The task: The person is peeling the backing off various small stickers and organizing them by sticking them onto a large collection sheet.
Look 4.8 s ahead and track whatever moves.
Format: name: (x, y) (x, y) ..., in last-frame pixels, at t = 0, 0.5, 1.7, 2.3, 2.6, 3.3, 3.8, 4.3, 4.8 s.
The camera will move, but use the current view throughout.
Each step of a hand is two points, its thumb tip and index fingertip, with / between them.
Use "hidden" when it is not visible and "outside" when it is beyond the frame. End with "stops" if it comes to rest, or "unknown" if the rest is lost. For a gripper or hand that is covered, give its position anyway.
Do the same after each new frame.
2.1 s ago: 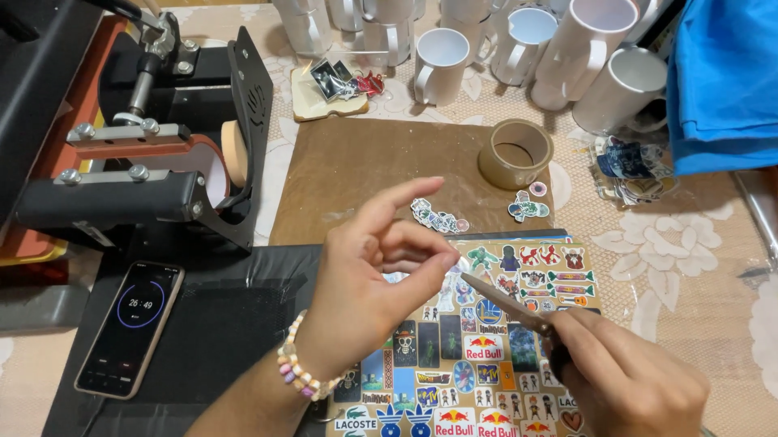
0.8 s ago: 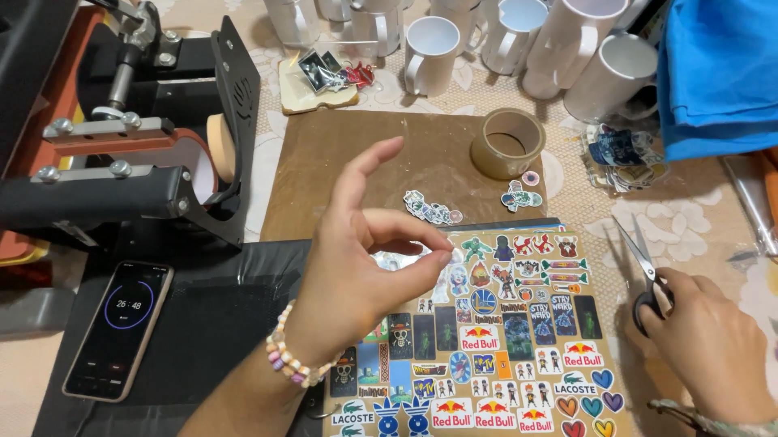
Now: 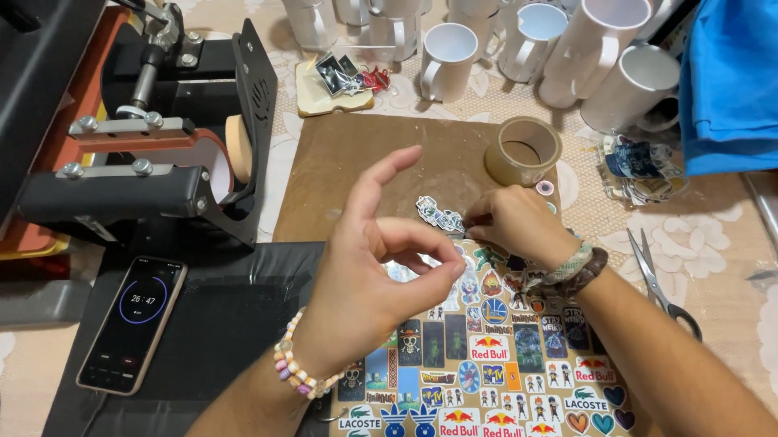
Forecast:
small round pink sticker: (468, 226) hidden (507, 271) (509, 272) (506, 271) (497, 275) (501, 290) (505, 304) (515, 199)
left hand: (462, 268)/(419, 152) (464, 266)/(422, 152) (479, 284)/(444, 173) (479, 283)/(440, 171) (478, 283)/(440, 173) (477, 285)/(457, 186) (496, 309)/(464, 192) (476, 279)/(454, 191) (471, 272)/(477, 252)
right hand: (469, 237)/(467, 225) (471, 228)/(469, 222) (512, 303)/(497, 292) (508, 306)/(496, 296) (511, 314)/(493, 295) (496, 331)/(483, 312) (511, 356)/(502, 335) (519, 357)/(508, 344) (513, 209)/(511, 210)

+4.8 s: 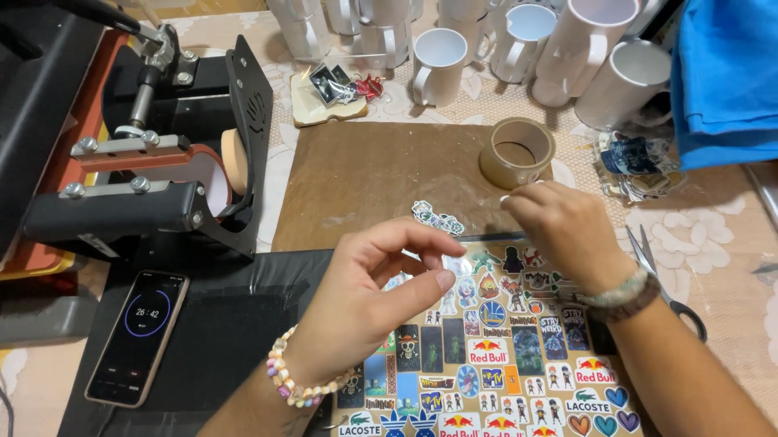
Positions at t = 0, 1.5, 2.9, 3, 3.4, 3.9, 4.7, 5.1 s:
black-handled scissors: (652, 274) (652, 274) (652, 274) (652, 274) (657, 291) (639, 349) (501, 365) (495, 357)
small round pink sticker: (504, 200) (517, 213) stops
small piece of clear tape: hidden (493, 265) (473, 293) (467, 284) (480, 283) (490, 292) (485, 292) (481, 289)
left hand: (453, 275)/(460, 256) (466, 279)/(483, 267) (463, 291)/(461, 293) (460, 289)/(459, 291) (469, 289)/(465, 281) (468, 299)/(467, 290) stops
right hand: (506, 211)/(504, 211) (498, 282)/(500, 282) (528, 311)/(532, 253) (573, 289)/(591, 235) (666, 326)/(674, 293) (581, 402)/(590, 357) (454, 388)/(479, 381) (454, 380)/(477, 379)

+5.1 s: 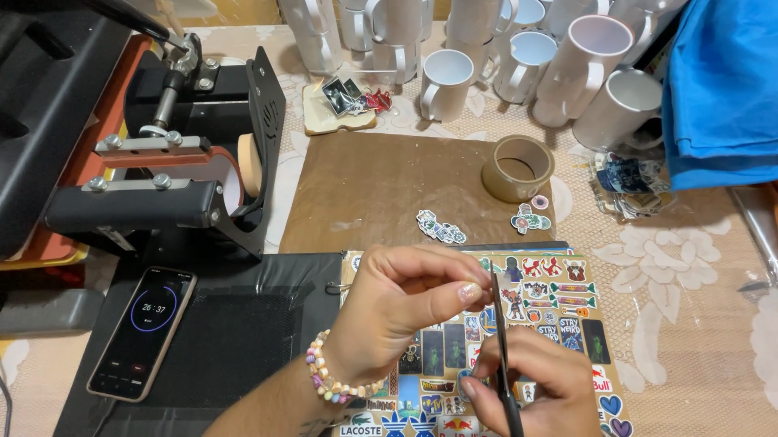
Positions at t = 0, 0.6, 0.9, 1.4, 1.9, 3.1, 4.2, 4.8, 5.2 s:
black-handled scissors: (502, 352) (503, 351) (525, 331) (543, 316) (536, 315) (649, 290) stops
small scalloped white-backed sticker: hidden hidden hidden hidden hidden hidden (470, 231) (465, 249) (465, 249)
small piece of clear tape: (490, 289) (489, 290) (484, 285) (461, 273) (456, 274) (448, 255) hidden hidden hidden
left hand: (477, 296)/(478, 288) (478, 298)/(480, 290) (472, 285)/(471, 286) (455, 271)/(456, 224) (455, 277)/(426, 203) (444, 257)/(399, 184) (456, 263)/(421, 198) (461, 258)/(426, 199) (460, 254)/(424, 198)
right hand: (459, 379)/(480, 379) (463, 370)/(482, 378) (499, 346)/(521, 348) (585, 325)/(578, 295) (573, 312)/(572, 295) (498, 267)/(494, 256) (481, 232)/(479, 199) (479, 251)/(483, 202) (482, 252)/(483, 202)

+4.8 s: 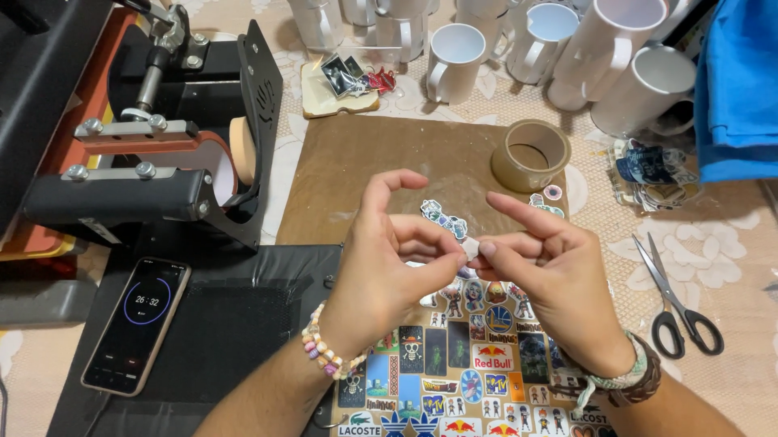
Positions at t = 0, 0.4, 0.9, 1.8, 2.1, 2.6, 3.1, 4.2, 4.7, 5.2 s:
small scalloped white-backed sticker: (469, 248) (469, 248) (465, 240) (483, 255) (486, 254) (491, 255) (485, 260) (480, 266) (499, 264) (481, 266)
left hand: (465, 259)/(428, 193) (464, 255)/(425, 191) (454, 243)/(414, 187) (465, 257)/(427, 199) (473, 257)/(433, 200) (471, 260)/(435, 202) (477, 271)/(437, 198) (489, 271)/(437, 180) (469, 261)/(449, 187) (476, 279)/(446, 183)
right hand: (485, 250)/(490, 195) (488, 252)/(490, 196) (474, 270)/(482, 208) (467, 277)/(487, 236) (469, 272)/(488, 240) (477, 268)/(496, 242) (477, 278)/(493, 250) (473, 285)/(487, 264) (483, 283)/(505, 251) (484, 268)/(488, 272)

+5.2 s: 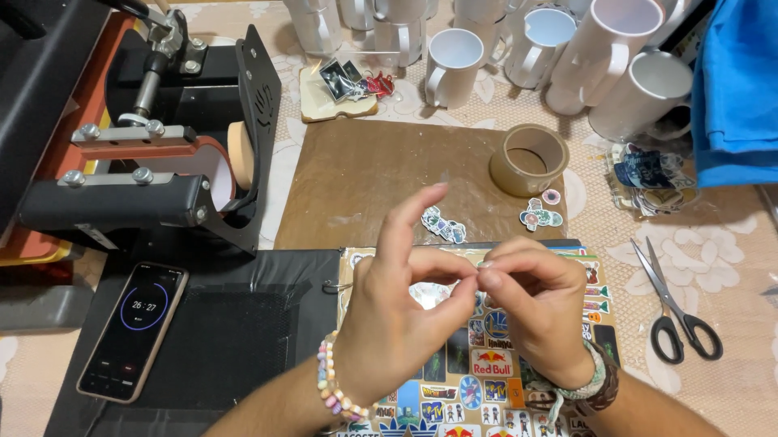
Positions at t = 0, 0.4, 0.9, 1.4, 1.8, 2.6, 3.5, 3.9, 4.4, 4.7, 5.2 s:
black-handled scissors: (667, 300) (667, 300) (667, 300) (664, 300) (677, 308) (649, 305) stops
small scalloped white-backed sticker: (479, 272) (477, 258) (535, 215) hidden hidden hidden hidden hidden hidden hidden hidden
cassette-shaped sticker: hidden hidden hidden hidden hidden hidden hidden hidden (452, 215) (472, 264) (468, 256)
left hand: (474, 285)/(444, 189) (468, 264)/(425, 172) (447, 249)/(447, 246) (457, 269)/(458, 267) (466, 278)/(467, 270) (442, 256)/(441, 252) (431, 244)/(430, 244) (431, 242)/(430, 242) (431, 237)/(428, 235) (456, 265)/(448, 264) (456, 265)/(456, 267)
right hand: (483, 273)/(486, 277) (480, 272)/(482, 258) (537, 225)/(537, 220) (659, 318)/(668, 317) (673, 340)/(678, 310) (636, 294)/(644, 266) (433, 218)/(463, 216) (432, 213)/(436, 213) (461, 221)/(465, 219) (491, 271)/(492, 281) (486, 261)/(492, 258)

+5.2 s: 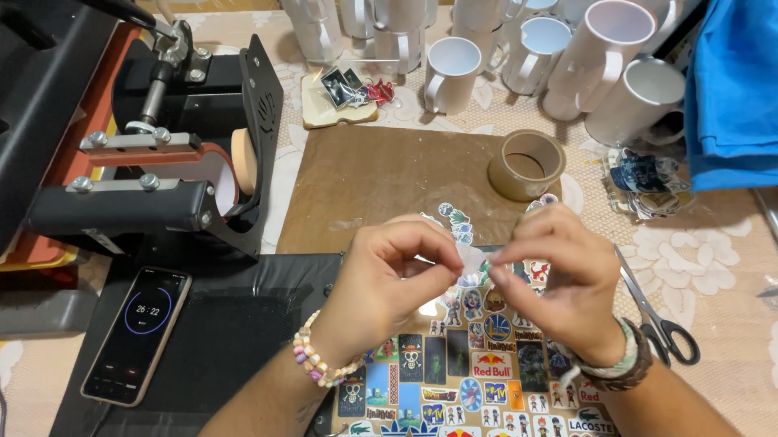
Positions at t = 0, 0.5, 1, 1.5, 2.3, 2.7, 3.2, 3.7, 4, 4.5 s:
cassette-shaped sticker: (472, 261) (479, 263) (483, 262) (481, 263) (483, 269) (480, 266) (477, 257) (515, 321) (512, 318) (520, 262)
left hand: (460, 269)/(460, 271) (456, 269)/(470, 270) (467, 269)/(481, 260) (474, 272)/(477, 254) (482, 287)/(483, 264) (479, 281)/(476, 265) (466, 265)/(465, 246) (483, 301)/(491, 293) (412, 232)/(406, 235) (399, 231)/(386, 236)
right hand: (489, 266)/(495, 262) (490, 271)/(497, 256) (495, 267)/(505, 262) (489, 274)/(493, 276) (488, 268)/(498, 273) (483, 267)/(488, 237) (489, 262)/(491, 262) (554, 326)/(545, 331) (533, 321)/(534, 327) (534, 283)/(537, 278)

